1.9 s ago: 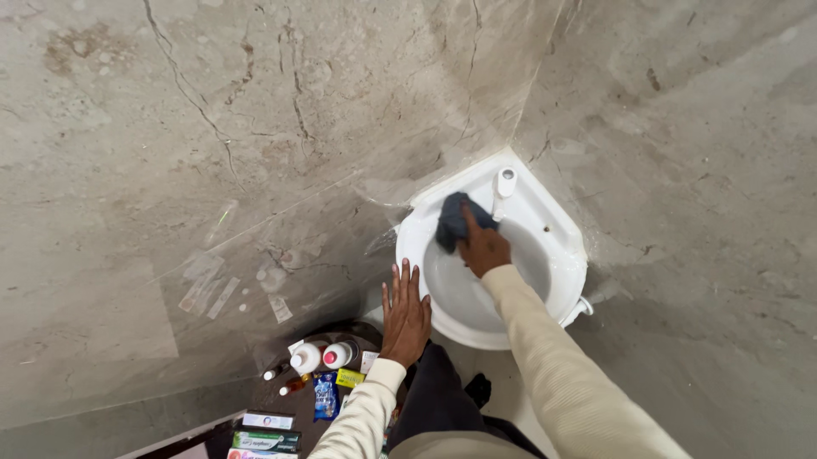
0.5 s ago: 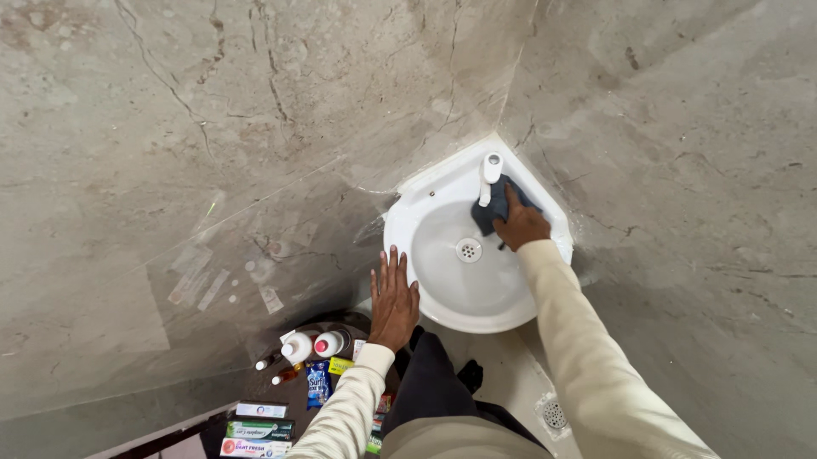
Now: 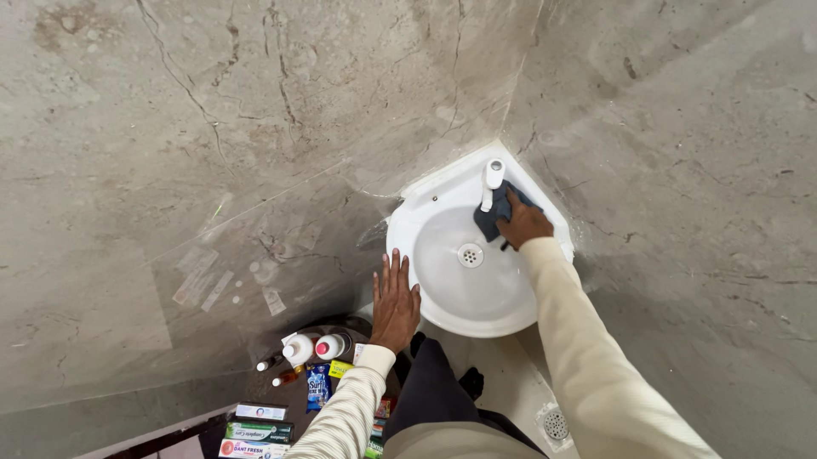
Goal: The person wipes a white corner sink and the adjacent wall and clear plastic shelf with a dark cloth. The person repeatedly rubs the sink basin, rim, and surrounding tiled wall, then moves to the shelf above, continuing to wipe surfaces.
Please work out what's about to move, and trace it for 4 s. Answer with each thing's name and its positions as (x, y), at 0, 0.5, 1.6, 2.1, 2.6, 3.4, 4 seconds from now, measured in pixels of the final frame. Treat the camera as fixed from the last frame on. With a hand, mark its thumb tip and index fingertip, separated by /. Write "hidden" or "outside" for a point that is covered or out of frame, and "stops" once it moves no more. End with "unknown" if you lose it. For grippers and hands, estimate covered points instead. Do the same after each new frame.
dark blue-grey cloth: (500, 212) (497, 171) (452, 41) (444, 21) (398, 115) (488, 47) (399, 99)
left hand: (415, 287)/(405, 257) (413, 292)/(402, 261) (420, 300)/(403, 266) (427, 314)/(406, 281) (429, 316)/(411, 285) (403, 241)/(380, 206) (377, 198)/(356, 153)
right hand: (499, 222)/(510, 188) (510, 199)/(514, 158) (455, 93)/(468, 36) (439, 61)/(461, 15) (416, 153)/(409, 110) (478, 67)/(513, 17) (411, 136)/(409, 84)

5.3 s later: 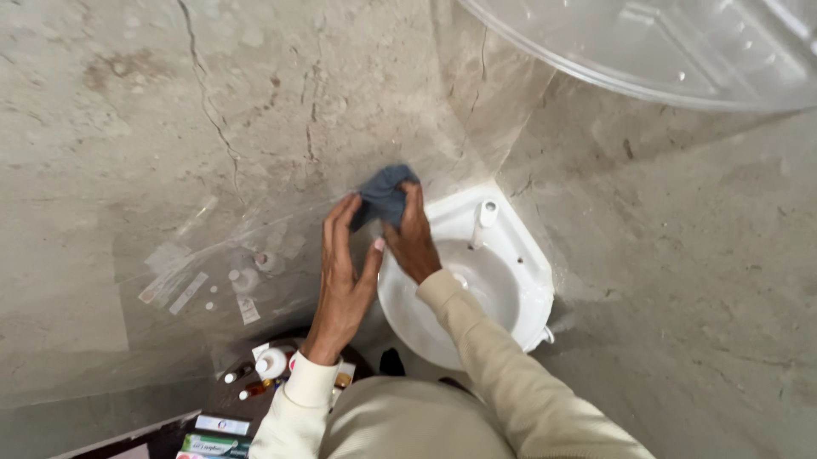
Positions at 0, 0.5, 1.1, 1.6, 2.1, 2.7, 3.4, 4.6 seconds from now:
dark blue-grey cloth: (386, 195) (455, 178) (619, 216) (614, 206) (579, 128) (565, 164) (722, 289) hidden
left hand: (379, 243)/(355, 197) (399, 250)/(382, 206) (434, 260)/(421, 217) (421, 254)/(407, 211) (415, 262)/(401, 216) (361, 290)/(341, 249) (418, 189)/(410, 148) (562, 166)/(604, 69)
right hand: (387, 224)/(399, 188) (463, 188)/(475, 170) (627, 218)/(616, 190) (627, 210)/(610, 188) (602, 155)/(577, 121) (572, 192)/(564, 160) (777, 274)/outside unknown

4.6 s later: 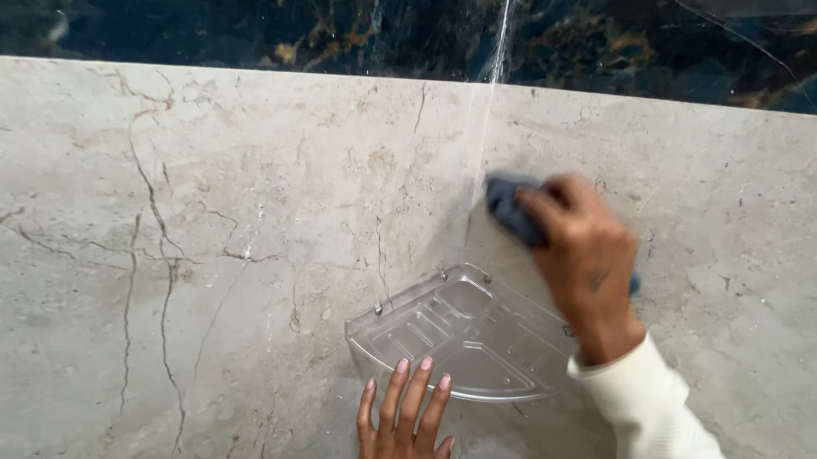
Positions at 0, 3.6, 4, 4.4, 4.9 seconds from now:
dark blue-grey cloth: (521, 208) (435, 157) (397, 198) (326, 119) (301, 137)
right hand: (535, 214)/(523, 193) (447, 201)/(426, 133) (418, 228)/(381, 190) (364, 169)/(315, 144) (319, 180)/(287, 169)

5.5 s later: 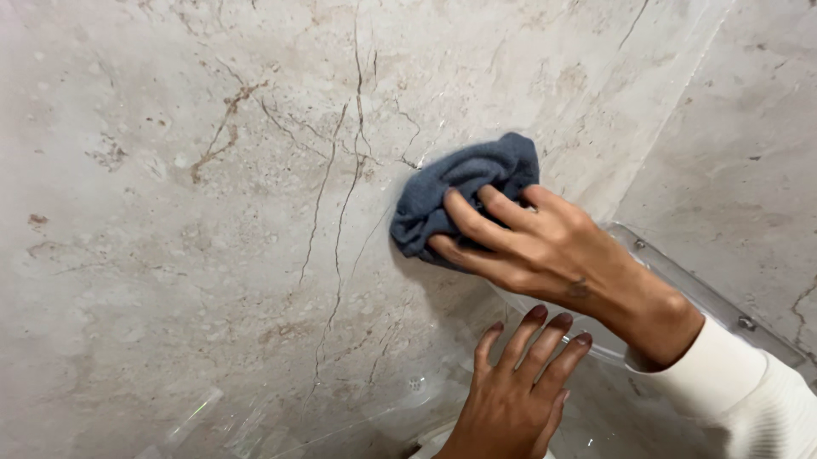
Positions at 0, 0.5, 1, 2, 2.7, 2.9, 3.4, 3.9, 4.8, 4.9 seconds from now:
dark blue-grey cloth: (462, 194) (528, 151) (584, 245) (541, 293) (552, 310) (616, 293) (615, 293) (568, 350) (607, 380) (654, 371)
left hand: (568, 396)/(582, 339) (563, 392)/(576, 333) (569, 401)/(576, 337) (526, 380)/(524, 327) (522, 377)/(529, 326) (522, 374)/(529, 325) (526, 375)/(532, 329) (509, 353)/(514, 327) (507, 355)/(520, 315) (509, 351)/(519, 310)
right hand: (476, 201)/(438, 198) (554, 179)/(528, 161) (634, 280)/(604, 239) (621, 322)/(562, 293) (615, 350)/(572, 308) (626, 330)/(594, 290) (656, 339)/(623, 316) (638, 402)/(591, 349) (704, 427)/(642, 372) (751, 454)/(687, 394)

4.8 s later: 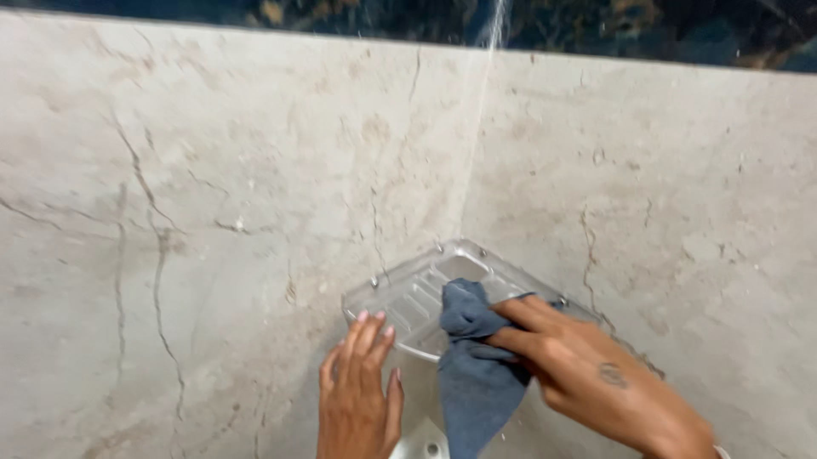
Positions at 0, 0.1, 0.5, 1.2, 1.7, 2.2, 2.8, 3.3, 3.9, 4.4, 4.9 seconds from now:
dark blue-grey cloth: (479, 360) (514, 335) (549, 323) (463, 269) (497, 303) (501, 308) (401, 294) (409, 281) (437, 317) (489, 339) (359, 322)
left hand: (394, 374)/(386, 332) (392, 369)/(384, 327) (395, 367)/(384, 324) (395, 370)/(389, 325) (399, 377)/(392, 331) (399, 379)/(387, 334) (394, 378)/(383, 333) (396, 379)/(377, 336) (393, 376)/(360, 334) (385, 389)/(333, 340) (351, 408)/(301, 362)
right hand: (556, 366)/(503, 339) (596, 373)/(544, 343) (590, 339)/(578, 299) (485, 263)/(469, 242) (534, 321)/(494, 296) (526, 304)/(501, 278) (424, 324)/(397, 303) (442, 312)/(401, 299) (496, 354)/(444, 332) (506, 401)/(490, 370) (371, 369)/(354, 343)

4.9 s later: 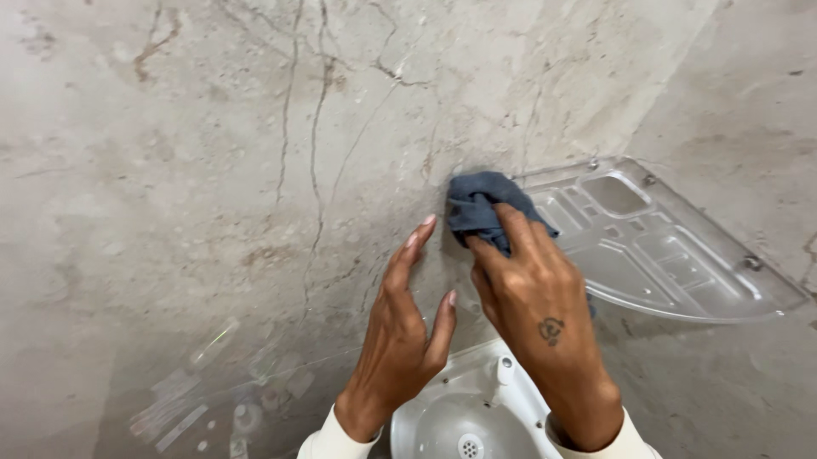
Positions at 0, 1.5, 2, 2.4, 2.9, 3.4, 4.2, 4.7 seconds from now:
dark blue-grey cloth: (489, 212) (646, 320) (537, 273) (621, 315) (625, 310) (621, 310) (654, 300) (531, 243)
left hand: (451, 295)/(421, 235) (447, 282)/(481, 226) (446, 278)/(478, 224) (450, 278)/(481, 223) (454, 279)/(484, 221) (457, 275)/(489, 229) stops
right hand: (484, 266)/(476, 233) (665, 378)/(655, 355) (554, 330)/(547, 308) (644, 364)/(627, 336) (643, 360)/(633, 333) (641, 361)/(631, 333) (652, 313)/(640, 278) (547, 245)/(537, 227)

